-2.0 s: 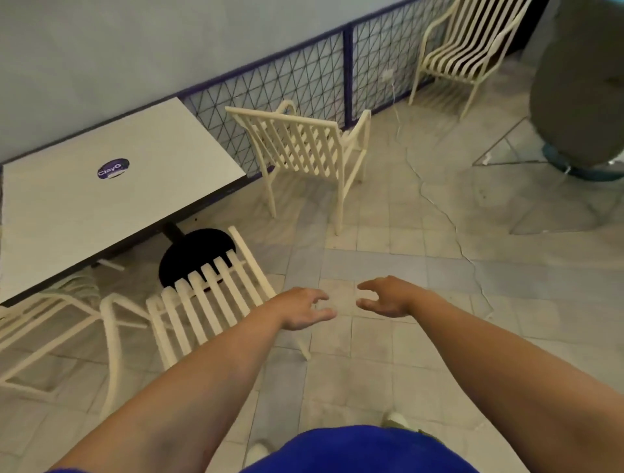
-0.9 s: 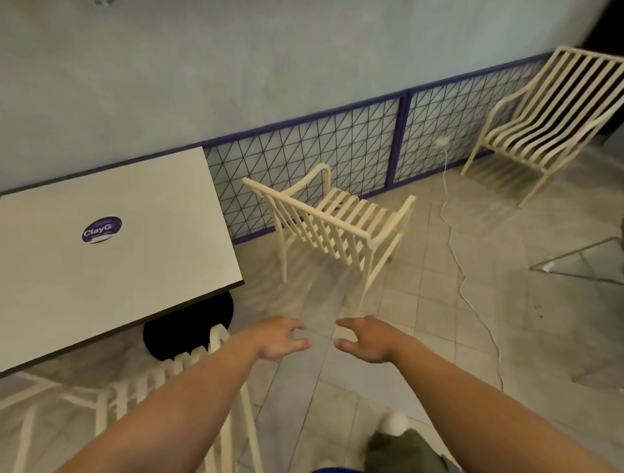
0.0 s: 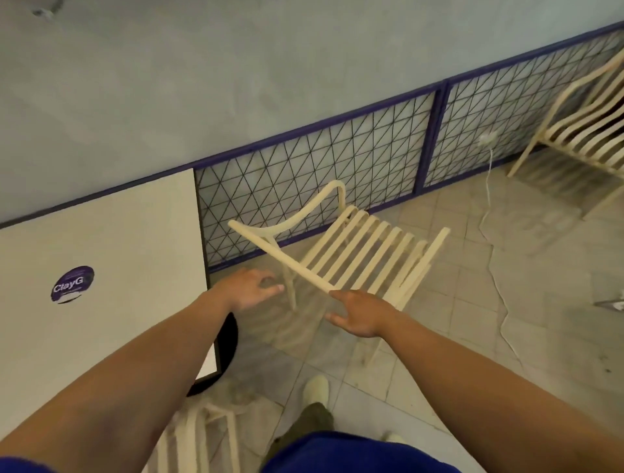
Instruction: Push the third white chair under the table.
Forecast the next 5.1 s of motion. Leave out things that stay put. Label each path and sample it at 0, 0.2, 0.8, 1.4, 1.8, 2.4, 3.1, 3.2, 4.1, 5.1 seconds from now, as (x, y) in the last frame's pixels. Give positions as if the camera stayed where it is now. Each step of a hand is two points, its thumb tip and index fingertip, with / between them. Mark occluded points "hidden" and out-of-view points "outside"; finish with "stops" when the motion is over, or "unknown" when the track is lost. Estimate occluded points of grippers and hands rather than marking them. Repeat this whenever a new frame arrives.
white slatted armchair: (349, 258) (349, 258) (346, 265) (348, 269) (354, 272) stops
left hand: (284, 286)/(274, 275) (276, 265)/(273, 250) (249, 246)/(270, 241) (259, 247)/(279, 246) (258, 261)/(288, 261) (283, 288)/(308, 279) (302, 295)/(314, 285) (306, 295)/(321, 283) (310, 291)/(333, 280) (339, 306)/(355, 288)
right hand: (327, 314)/(331, 290) (313, 294)/(320, 275) (288, 271)/(286, 249) (292, 278)/(282, 253) (310, 287)/(294, 263) (348, 296)/(318, 278) (359, 292)/(344, 279) (366, 292)/(351, 279) (397, 296)/(373, 284) (424, 286)/(394, 282)

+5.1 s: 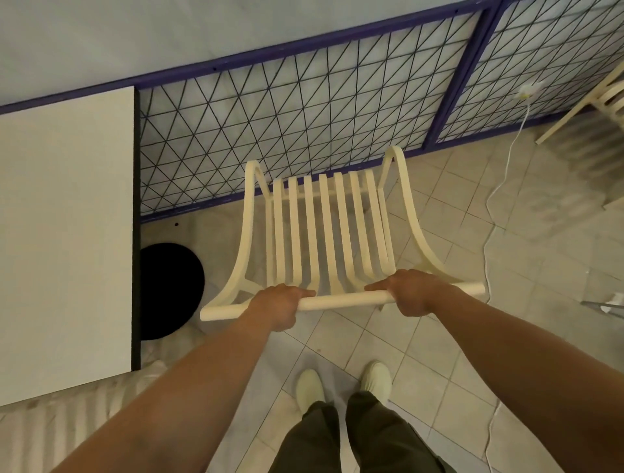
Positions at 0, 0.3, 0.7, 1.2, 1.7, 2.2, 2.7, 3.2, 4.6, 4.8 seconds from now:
white slatted armchair: (331, 246) (330, 250) (327, 254) (326, 253) (354, 245) (357, 246) (357, 249) (351, 255) (343, 231) (342, 230)
left hand: (289, 311)/(315, 288) (306, 325)/(326, 296) (314, 328)/(329, 299) (309, 324)/(331, 299) (319, 319)/(327, 298) (303, 324)/(326, 297) (331, 331)/(348, 297) (365, 330)/(370, 296) (373, 309)/(365, 275) (372, 305)/(366, 276)
right hand: (399, 301)/(364, 288) (412, 297)/(376, 284) (413, 294)/(382, 279) (417, 293)/(386, 282) (425, 291)/(381, 283) (424, 292)/(379, 282) (439, 268)/(396, 271) (449, 244)/(407, 254) (424, 209)/(389, 227) (423, 211)/(387, 227)

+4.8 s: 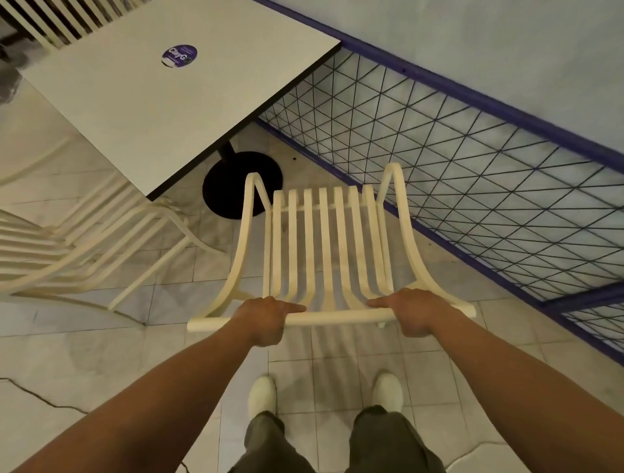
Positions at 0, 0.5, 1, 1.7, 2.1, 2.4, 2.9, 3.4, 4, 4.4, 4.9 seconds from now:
white slatted armchair: (328, 258) (331, 262) (326, 261) (340, 259) (358, 253) (373, 243) (377, 237) (378, 230) (411, 192) stops
left hand: (281, 327)/(306, 306) (280, 324)/(305, 302) (279, 327)/(306, 305) (302, 334)/(325, 305) (337, 333)/(353, 301) (360, 324)/(370, 292) (381, 316)/(385, 282) (389, 306)/(393, 274) (429, 264)/(423, 236) (430, 258)/(424, 230) (434, 257)/(427, 230)
right hand: (403, 321)/(363, 297) (404, 319)/(361, 300) (404, 319)/(361, 300) (427, 311)/(381, 295) (452, 289)/(406, 281) (467, 268)/(422, 266) (480, 248)/(435, 253) (481, 234)/(437, 242) (496, 189)/(463, 197) (494, 178)/(461, 192) (498, 178)/(460, 192)

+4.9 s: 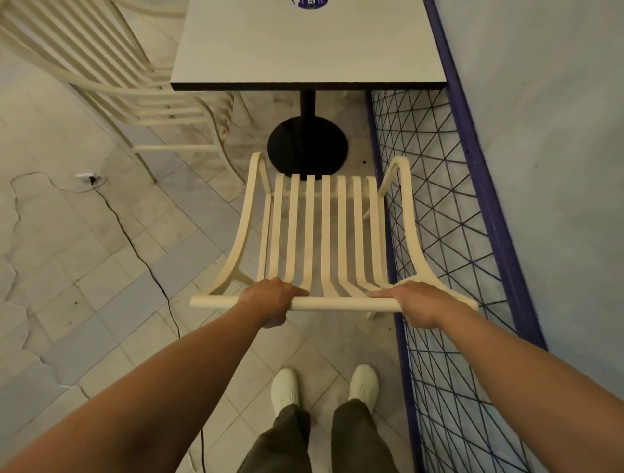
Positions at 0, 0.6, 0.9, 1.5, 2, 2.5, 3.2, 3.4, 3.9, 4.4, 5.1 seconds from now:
white slatted armchair: (327, 246) (329, 246) (330, 247) (330, 246) (330, 236) (328, 221) (329, 210) (330, 213) (330, 209) (330, 209) (330, 221)
left hand: (281, 312)/(307, 289) (308, 316)/(323, 288) (299, 312)/(322, 288) (299, 305)/(323, 281) (305, 290)/(326, 267) (303, 262)/(325, 241) (304, 235)/(325, 217) (305, 234)/(326, 218) (306, 231)/(327, 212) (292, 236)/(319, 216) (296, 249)/(320, 226)
right hand: (410, 312)/(366, 289) (415, 310)/(382, 288) (418, 310)/(384, 288) (421, 303)/(386, 283) (420, 284)/(387, 268) (416, 259)/(385, 244) (411, 234)/(381, 222) (408, 233)/(383, 223) (415, 228)/(387, 211) (422, 229)/(388, 214) (431, 244)/(395, 224)

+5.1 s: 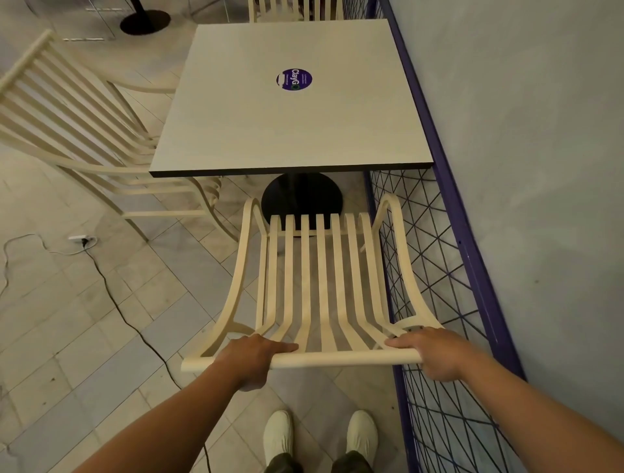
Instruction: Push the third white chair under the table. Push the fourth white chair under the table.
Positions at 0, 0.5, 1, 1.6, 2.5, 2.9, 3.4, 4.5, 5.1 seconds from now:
white slatted armchair: (322, 291) (322, 275) (322, 269) (321, 265) (6, 32) stops
left hand: (269, 369)/(297, 338) (270, 341)/(299, 315) (271, 334)/(298, 309) (303, 334)/(293, 307) (87, 298)/(93, 276) outside/(8, 221) outside outside (13, 53)/(45, 57)
right hand: (424, 364)/(382, 335) (420, 334)/(382, 313) (419, 327)/(381, 308) (375, 334)/(370, 304) (119, 271)/(139, 252) (18, 212)/(43, 198) (3, 116)/(24, 117) outside (17, 65)/(50, 82)

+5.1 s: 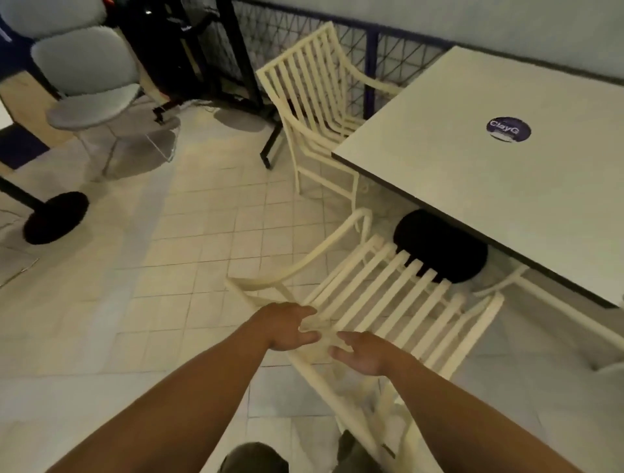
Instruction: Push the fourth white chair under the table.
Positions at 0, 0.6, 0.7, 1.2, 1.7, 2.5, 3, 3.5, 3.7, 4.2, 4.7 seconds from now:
white slatted armchair: (366, 317) (366, 317) (364, 312) (367, 316) (374, 306) (383, 292) (386, 283) (389, 280) (389, 279) (386, 282) (391, 279)
left hand: (322, 335)/(316, 307) (282, 351)/(301, 326) (270, 351)/(292, 331) (269, 323)/(298, 334) (279, 310)/(311, 319) (295, 288)/(325, 297) (299, 276)/(330, 286) (304, 274)/(334, 280) (300, 274)/(330, 278) (294, 273)/(328, 283) (301, 269)/(334, 280)
right hand: (327, 347)/(338, 332) (307, 366)/(342, 362) (303, 375)/(333, 373) (350, 424)/(342, 376) (360, 401)/(352, 360) (374, 370)/(369, 336) (380, 358)/(373, 324) (384, 351)/(377, 319) (383, 353)/(377, 321) (388, 360)/(376, 325) (394, 357)/(386, 325)

